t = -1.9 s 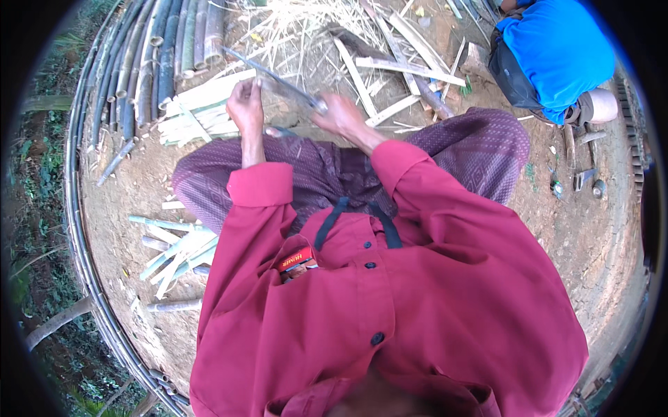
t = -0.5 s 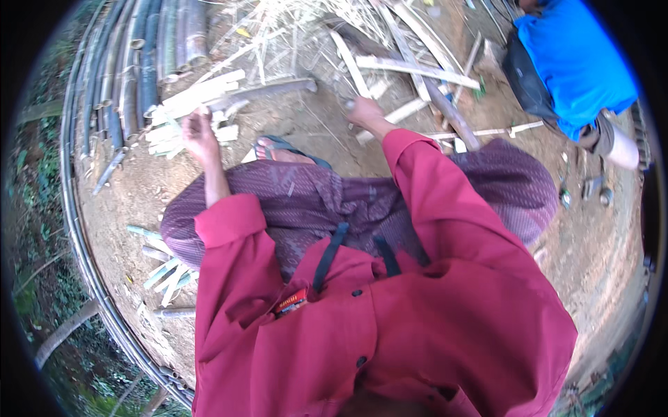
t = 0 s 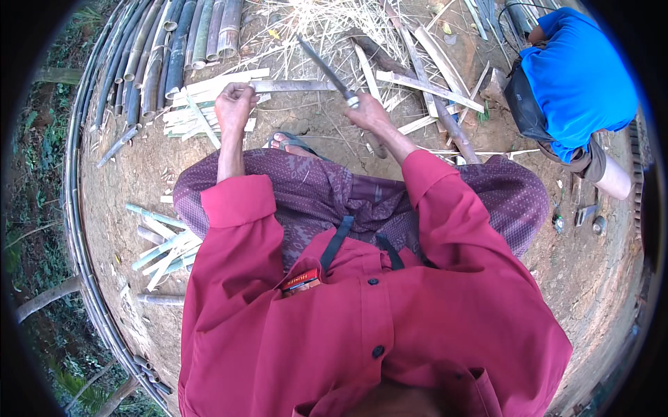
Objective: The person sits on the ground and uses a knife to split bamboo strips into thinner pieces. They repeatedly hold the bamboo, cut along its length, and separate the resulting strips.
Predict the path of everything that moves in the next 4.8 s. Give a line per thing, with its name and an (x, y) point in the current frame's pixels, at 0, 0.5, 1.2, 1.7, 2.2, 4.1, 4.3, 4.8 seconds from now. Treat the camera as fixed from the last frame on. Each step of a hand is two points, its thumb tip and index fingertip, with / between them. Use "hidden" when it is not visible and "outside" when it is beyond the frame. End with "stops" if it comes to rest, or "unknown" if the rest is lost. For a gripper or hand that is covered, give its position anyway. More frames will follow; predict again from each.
large knife with wooden handle: (340, 85) (279, 97) (273, 101) (287, 110) (328, 111) (361, 105) (355, 106) (351, 94)
left hand: (250, 87)/(250, 89) (256, 92)/(262, 90) (252, 93)/(258, 93) (243, 100)/(248, 101) (241, 102)/(244, 102) (235, 101)/(241, 103) (239, 101)/(244, 102) (259, 82)/(263, 78)
right hand: (347, 113)/(349, 104) (306, 130)/(312, 115) (300, 129)/(305, 114) (314, 135)/(315, 122) (344, 136)/(346, 123) (371, 121)/(376, 115) (367, 124)/(374, 120) (354, 118)/(360, 111)

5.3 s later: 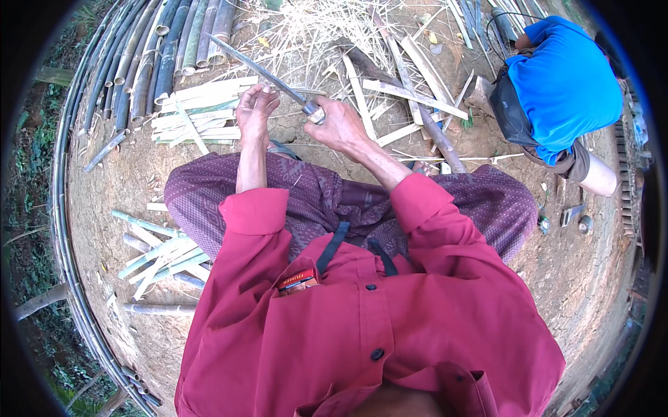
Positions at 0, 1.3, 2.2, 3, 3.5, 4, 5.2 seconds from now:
large knife with wooden handle: (287, 90) (332, 106) (338, 109) (314, 121) (350, 108) (303, 130) (338, 144)
flat bamboo strip: (292, 90) (295, 84) (287, 84) (289, 96) (282, 99) (270, 115) (254, 140)
left hand: (267, 89)/(262, 86) (283, 86)/(271, 81) (255, 89)/(253, 83) (239, 103)/(243, 96) (225, 107)/(227, 99) (217, 101)/(221, 100) (205, 142)/(212, 145)
right hand: (312, 127)/(315, 111) (346, 136)/(349, 124) (350, 128)/(353, 122) (345, 139)/(345, 129) (357, 131)/(364, 128) (326, 154)/(326, 142) (360, 159)/(362, 153)

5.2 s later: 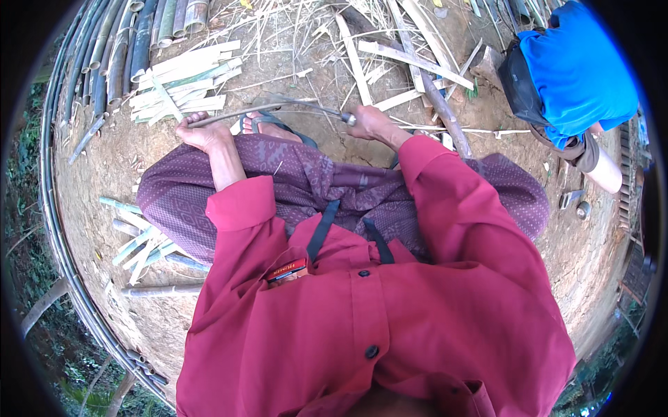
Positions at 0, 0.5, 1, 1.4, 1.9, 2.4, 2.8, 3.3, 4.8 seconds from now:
large knife with wooden handle: (329, 112) (344, 104) (332, 102) (340, 97) (344, 105) (396, 28) (428, 24) (415, 23) (226, 137)
flat bamboo strip: (234, 114) (250, 104) (253, 112) (256, 105) (208, 88) (214, 75) (196, 87) (200, 65) (248, 120)
left hand: (180, 122)/(188, 124) (184, 105)/(189, 101) (188, 121)/(201, 125) (201, 105)/(208, 101) (200, 77)/(200, 77) (178, 60)/(188, 57) (163, 71)/(169, 71) (173, 47)/(183, 50) (219, 133)/(218, 128)
right hand: (354, 128)/(355, 121) (366, 118)/(373, 118) (349, 123)/(356, 120) (360, 113)/(368, 115) (356, 120)/(362, 122) (411, 81)/(412, 77) (422, 64)/(429, 70) (413, 62)/(415, 63) (274, 167)/(273, 138)

